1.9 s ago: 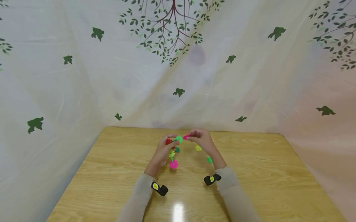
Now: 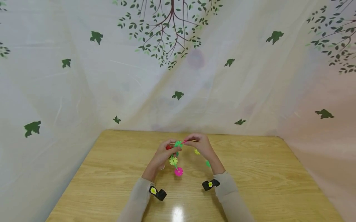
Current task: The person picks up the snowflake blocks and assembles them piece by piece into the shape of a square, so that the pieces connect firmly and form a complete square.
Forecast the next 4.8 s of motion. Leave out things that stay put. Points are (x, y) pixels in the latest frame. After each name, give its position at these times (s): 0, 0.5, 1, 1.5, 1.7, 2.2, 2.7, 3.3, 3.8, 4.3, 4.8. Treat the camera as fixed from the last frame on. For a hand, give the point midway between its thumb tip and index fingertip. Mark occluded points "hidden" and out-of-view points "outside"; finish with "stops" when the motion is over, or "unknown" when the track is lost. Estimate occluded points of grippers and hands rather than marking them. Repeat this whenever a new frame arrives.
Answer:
pink snowflake block: (186, 142) (182, 141) (180, 142) (181, 142) (181, 142) (181, 142) (180, 141) (179, 142) (179, 142) stops
yellow snowflake block: (197, 152) (197, 152) (197, 152) (197, 151) (196, 152) (190, 141) (185, 138) (184, 139) stops
right hand: (185, 141) (183, 140) (193, 143) (198, 151) (197, 152) (191, 139) (187, 136) stops

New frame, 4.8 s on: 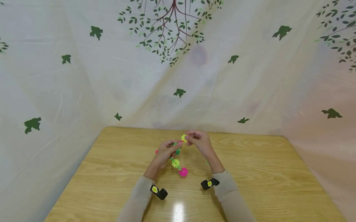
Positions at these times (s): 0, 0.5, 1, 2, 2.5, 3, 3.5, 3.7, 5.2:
multicolored snowflake block assembly: (175, 160) (175, 160) (175, 160) (168, 154) (171, 155) (181, 160) (181, 159) (181, 159) (184, 161)
pink snowflake block: (181, 143) (180, 144) hidden hidden hidden (179, 148) (179, 148) (179, 148) (180, 150)
yellow snowflake block: (184, 138) (183, 139) (182, 139) (170, 134) (173, 135) (180, 142) (180, 142) (180, 142) (181, 145)
dark green snowflake block: (177, 152) (177, 152) (177, 152) (175, 152) (181, 153) (191, 150) (188, 143) stops
left hand: (182, 143) (182, 143) (182, 142) (170, 136) (172, 138) (179, 144) stops
right hand: (186, 136) (185, 136) (184, 136) (177, 150) (182, 154) (192, 149) (189, 144) stops

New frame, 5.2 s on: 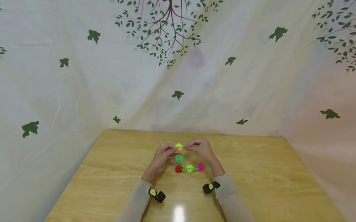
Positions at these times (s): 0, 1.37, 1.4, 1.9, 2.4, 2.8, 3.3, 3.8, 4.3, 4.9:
light green snowflake block: (208, 165) (208, 165) (208, 165) (208, 165) (208, 165) (208, 165) (209, 160) (192, 143) (186, 143) (185, 143)
right hand: (185, 147) (185, 147) (185, 147) (183, 148) (199, 147) (210, 162) (210, 158) (193, 141) (188, 141) (186, 141)

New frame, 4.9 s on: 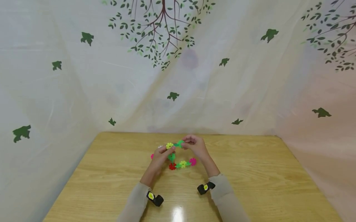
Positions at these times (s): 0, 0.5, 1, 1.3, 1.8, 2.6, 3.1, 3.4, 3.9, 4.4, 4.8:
multicolored snowflake block assembly: (176, 160) (177, 160) (178, 162) (177, 162) (177, 162) (175, 166) stops
yellow snowflake block: (170, 146) (170, 147) (171, 148) (170, 147) (170, 148) (168, 151) (168, 151) (168, 151) (168, 151) (166, 151) (164, 151)
light green snowflake block: (180, 144) (180, 144) (181, 145) (180, 145) (179, 147) (179, 151) (179, 152) (179, 151) (179, 150) (177, 150) (175, 148)
light green snowflake block: (201, 143) (201, 143) (201, 143) (201, 143) (201, 143) (201, 143) (201, 143) (200, 143) (199, 148) (186, 146) (181, 147)
right hand: (182, 142) (183, 143) (183, 144) (183, 144) (182, 144) (193, 140) (199, 140) (200, 143) (199, 149) (188, 145) (183, 147)

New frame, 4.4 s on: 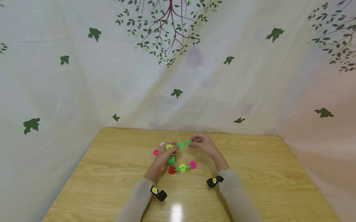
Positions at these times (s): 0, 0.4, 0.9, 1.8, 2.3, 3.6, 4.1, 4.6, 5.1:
multicolored snowflake block assembly: (176, 161) (175, 161) (175, 162) (176, 164) (173, 162) (157, 161) (157, 162) (167, 164) (168, 161)
yellow snowflake block: (169, 147) (167, 147) (168, 148) (169, 149) (167, 147) (152, 146) (151, 147) (160, 149) (162, 146)
light green snowflake block: (180, 146) (178, 145) (179, 145) (180, 147) (178, 146) (163, 146) (162, 146) (171, 147) (171, 144)
light green snowflake block: (189, 142) (184, 143) (184, 144) (185, 146) (184, 145) (169, 146) (168, 145) (175, 148) (177, 144)
yellow snowflake block: hidden hidden hidden hidden hidden (162, 154) (169, 153) (183, 150) (185, 142)
left hand: (179, 145) (177, 146) (178, 147) (179, 149) (178, 147) (163, 147) (163, 148) (173, 149) (175, 145)
right hand: (190, 142) (186, 143) (186, 144) (186, 146) (184, 145) (164, 152) (169, 154) (184, 149) (186, 140)

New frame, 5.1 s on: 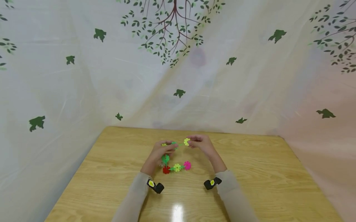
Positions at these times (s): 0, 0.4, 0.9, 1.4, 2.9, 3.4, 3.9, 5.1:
multicolored snowflake block assembly: (171, 160) (171, 159) (170, 159) (169, 160) (169, 162) (162, 162) (160, 162) (163, 163)
yellow snowflake block: (164, 145) (163, 144) (163, 145) (163, 145) hidden hidden (154, 151) (155, 153)
light green snowflake block: (180, 144) (178, 143) (177, 144) (178, 144) (175, 146) (168, 148) stops
yellow snowflake block: (187, 142) (184, 141) (183, 143) (184, 144) (181, 143) (176, 144) stops
left hand: (177, 144) (176, 143) (175, 144) (176, 145) (175, 145) (169, 144) stops
right hand: (188, 140) (185, 139) (185, 141) (186, 142) (183, 142) (179, 147) (166, 159) (170, 163)

